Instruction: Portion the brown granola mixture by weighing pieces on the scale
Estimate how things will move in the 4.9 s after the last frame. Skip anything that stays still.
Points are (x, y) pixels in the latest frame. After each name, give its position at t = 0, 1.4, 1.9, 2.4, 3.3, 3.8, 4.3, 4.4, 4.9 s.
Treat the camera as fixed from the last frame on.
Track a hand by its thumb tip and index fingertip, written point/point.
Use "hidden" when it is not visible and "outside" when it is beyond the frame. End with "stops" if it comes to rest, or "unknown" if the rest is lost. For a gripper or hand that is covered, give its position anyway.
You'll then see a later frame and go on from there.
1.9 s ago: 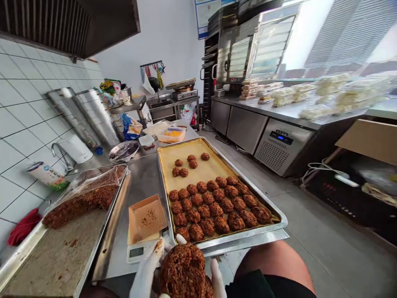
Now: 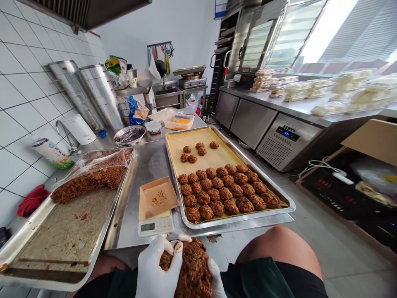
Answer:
large lump of brown granola mixture: (192, 269) (208, 260) (201, 261) (201, 262) (202, 262) (203, 262) (207, 261) (205, 262) (202, 260)
small granola portion: (166, 261) (149, 199) (149, 199) (149, 199) (156, 200) (152, 201) stops
left hand: (176, 245)/(170, 261) (143, 216)/(144, 216) (188, 273)/(189, 253) (165, 244)/(173, 242) (149, 202)/(153, 203) (145, 198)/(150, 198) (193, 258)/(205, 259) (184, 255)/(200, 254) (144, 202)/(149, 197)
right hand: (207, 253)/(182, 247) (215, 236)/(196, 233) unknown

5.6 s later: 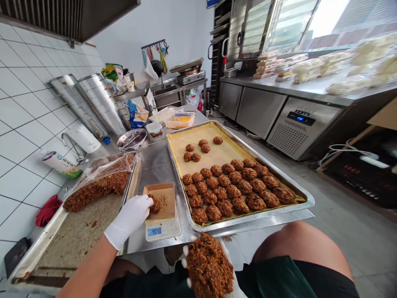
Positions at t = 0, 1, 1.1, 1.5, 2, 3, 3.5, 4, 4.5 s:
large lump of brown granola mixture: (209, 267) (214, 268) (215, 268) (215, 266) (211, 270) (214, 273) (217, 271) (215, 267) (215, 262)
small granola portion: (154, 204) (154, 206) (154, 206) (154, 206) (154, 206) (154, 206) (154, 206) (158, 203) (149, 196)
left hand: (146, 208)/(150, 209) (203, 277)/(205, 274) (200, 279)/(209, 271) (195, 270)/(203, 270) (155, 208)/(161, 199) (154, 209)/(157, 196) (157, 207)/(160, 196) (159, 213)/(164, 195) (154, 185)/(157, 188)

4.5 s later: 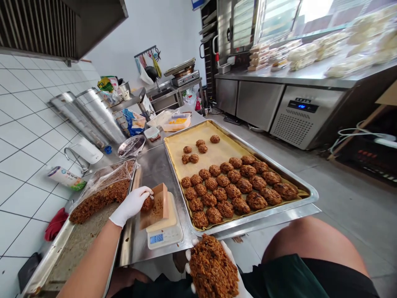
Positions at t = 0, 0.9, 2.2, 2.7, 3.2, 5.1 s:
large lump of brown granola mixture: (213, 268) (209, 263) (212, 262) stops
small granola portion: (147, 203) (130, 224) (132, 229) (147, 229) (138, 235) (150, 222)
left hand: (151, 192)/(154, 195) (136, 206)/(136, 211) (130, 219)/(131, 211) (138, 218)/(143, 213) (133, 222)/(136, 219) (151, 211)/(155, 207)

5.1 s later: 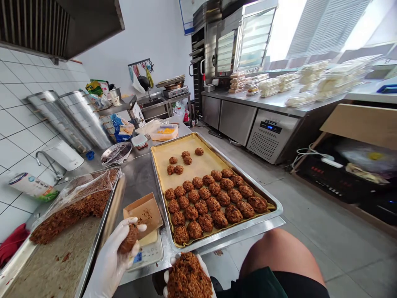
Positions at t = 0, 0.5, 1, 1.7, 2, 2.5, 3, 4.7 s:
large lump of brown granola mixture: (189, 278) hidden hidden (170, 297) outside outside (162, 297) (170, 294)
small granola portion: (128, 238) (145, 207) (171, 179) stops
small granola portion: hidden hidden hidden hidden hidden hidden (140, 281) (128, 225)
left hand: (129, 226)/(135, 222) (160, 201)/(156, 199) (168, 187)/(166, 184) (133, 268)/(140, 246) (139, 287)/(140, 261) (152, 287)/(153, 281) (140, 272)/(145, 263) unknown

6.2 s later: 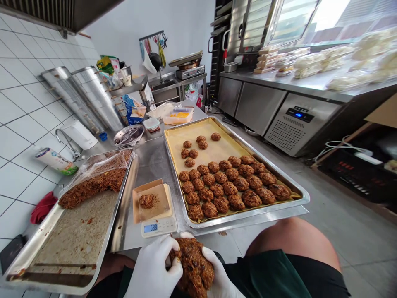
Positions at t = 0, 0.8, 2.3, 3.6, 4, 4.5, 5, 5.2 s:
left hand: (170, 259)/(178, 255) (147, 218)/(146, 215) (175, 256)/(184, 251) (152, 216)/(152, 210) (141, 199)/(146, 199) (178, 249)/(187, 245) (179, 253)/(188, 250) (180, 253)/(190, 249)
right hand: (201, 246)/(185, 237) (208, 239)/(190, 232) (202, 237)/(186, 235) (203, 236)/(186, 232) (202, 236)/(186, 233) (202, 237)/(186, 231) stops

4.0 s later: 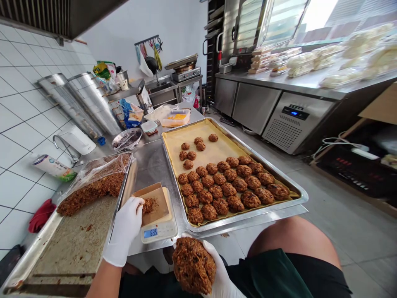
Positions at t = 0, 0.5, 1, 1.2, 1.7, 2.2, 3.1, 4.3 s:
left hand: (140, 205)/(144, 204) (177, 255)/(186, 250) (178, 259)/(188, 256) (179, 259)/(189, 254) (168, 253)/(175, 254) (140, 206)/(140, 207) (126, 213)/(124, 209) (137, 201)/(134, 202)

